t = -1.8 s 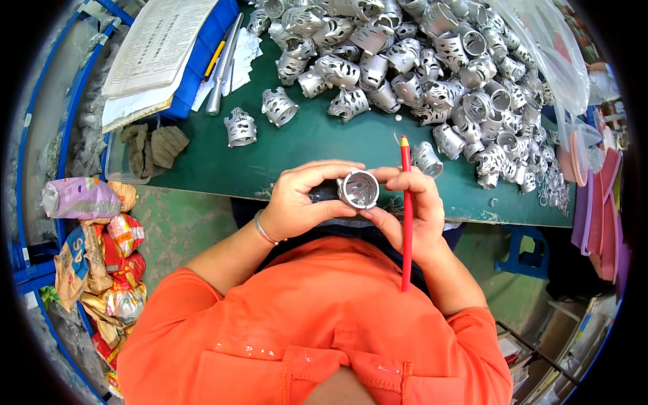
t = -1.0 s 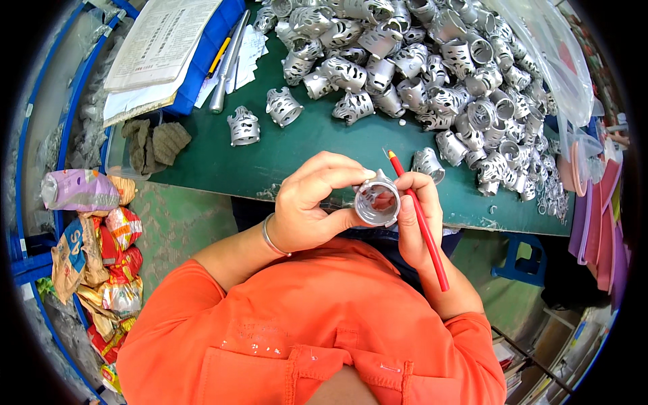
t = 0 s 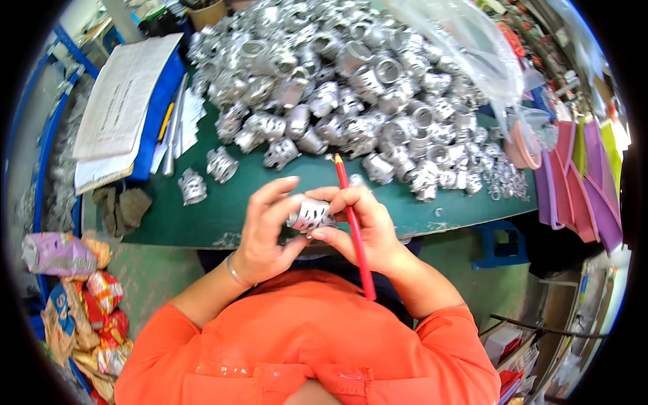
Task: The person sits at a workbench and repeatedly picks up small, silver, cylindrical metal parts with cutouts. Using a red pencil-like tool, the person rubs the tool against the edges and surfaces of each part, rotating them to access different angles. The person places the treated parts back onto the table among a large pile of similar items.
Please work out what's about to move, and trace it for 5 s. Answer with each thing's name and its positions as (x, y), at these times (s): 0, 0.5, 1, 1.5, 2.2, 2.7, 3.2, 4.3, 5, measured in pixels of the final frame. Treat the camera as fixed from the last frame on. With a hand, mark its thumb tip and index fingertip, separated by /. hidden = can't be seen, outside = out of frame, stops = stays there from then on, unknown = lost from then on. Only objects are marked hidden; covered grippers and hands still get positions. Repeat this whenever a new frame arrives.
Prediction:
red pencil-like deburring tool: (355, 227) (475, 51) (467, 69) (480, 83) (348, 230) (365, 231) (348, 239) (342, 239) (367, 232)
silver cylindrical part with cutouts: (192, 187) (192, 187) (193, 188) (212, 197) (322, 231) (307, 224) (306, 226) (302, 219) (304, 216)
left hand: (301, 227)/(300, 199) (262, 218)/(251, 194) (209, 204)/(184, 176) (234, 207)/(201, 177) (310, 242)/(299, 208) (301, 232)/(294, 214) (297, 236)/(290, 217) (299, 239)/(286, 211) (306, 237)/(296, 205)
right hand: (320, 227)/(336, 206) (475, 43)/(483, 35) (475, 53)/(474, 47) (461, 49)/(469, 54) (316, 234)/(339, 205) (342, 214)/(357, 201) (314, 243)/(340, 223) (312, 233)/(330, 225) (345, 217)/(343, 189)

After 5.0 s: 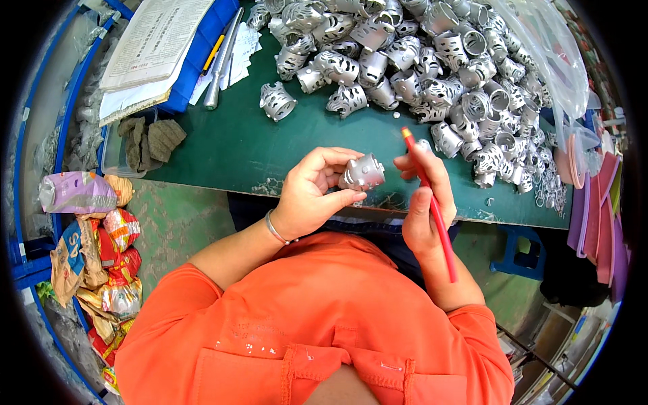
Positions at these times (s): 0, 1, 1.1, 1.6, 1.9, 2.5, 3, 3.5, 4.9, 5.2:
red pencil-like deburring tool: (433, 205) (415, 237) (416, 238) (430, 235) (429, 233) (447, 220) (420, 204) (425, 207) (410, 228) (415, 234)
silver cylindrical part with cutouts: (362, 174) (363, 175) (364, 177) (362, 178) (362, 177) (362, 177) (374, 174) (377, 178) (371, 200) (372, 203)
left hand: (359, 197)/(355, 160) (364, 195)/(352, 167) (365, 197)/(353, 168) (364, 196)/(354, 167) (364, 195)/(354, 168) (362, 195)/(356, 168) (369, 198)/(367, 151) (364, 198)/(362, 152) (345, 197)/(366, 168) (345, 210)/(361, 166)
right hand: (414, 183)/(415, 152) (373, 194)/(384, 197) (374, 194)/(385, 198) (384, 194)/(397, 200) (381, 188)/(392, 193) (401, 183)/(408, 183) (384, 189)/(401, 164) (389, 203)/(414, 172) (358, 230)/(407, 204) (365, 224)/(409, 214)

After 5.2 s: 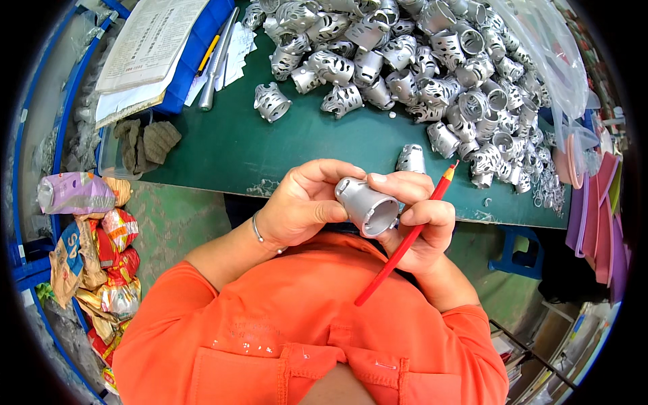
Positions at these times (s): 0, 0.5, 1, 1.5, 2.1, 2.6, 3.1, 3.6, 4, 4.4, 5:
red pencil-like deburring tool: (410, 237) (408, 227) (410, 231) (404, 219) (364, 202) (363, 200) (357, 202) (359, 200) (365, 200) (368, 199) (360, 203)
silver cylindrical part with cutouts: (367, 206) (364, 190) (358, 197) (363, 179) (343, 162) (342, 156) (336, 160) (347, 163) (352, 165) (357, 166) (350, 168)
left hand: (339, 212)/(356, 168) (336, 187)/(361, 161) (337, 188)/(365, 155) (329, 165)/(365, 169) (334, 169)/(340, 148) (338, 169)/(340, 144) (332, 165)/(336, 147) (344, 167)/(347, 146) (350, 168)/(356, 151) (346, 164)/(355, 153) (340, 166)/(349, 157)
right hand: (360, 227)/(404, 217) (360, 214)/(409, 200) (359, 216)/(405, 212) (371, 200)/(404, 176) (350, 184)/(360, 170) (353, 176)/(361, 162) (349, 179)/(351, 167) (352, 178)/(356, 166) (357, 177)/(362, 168) (358, 178)/(366, 171) (354, 181)/(361, 171)

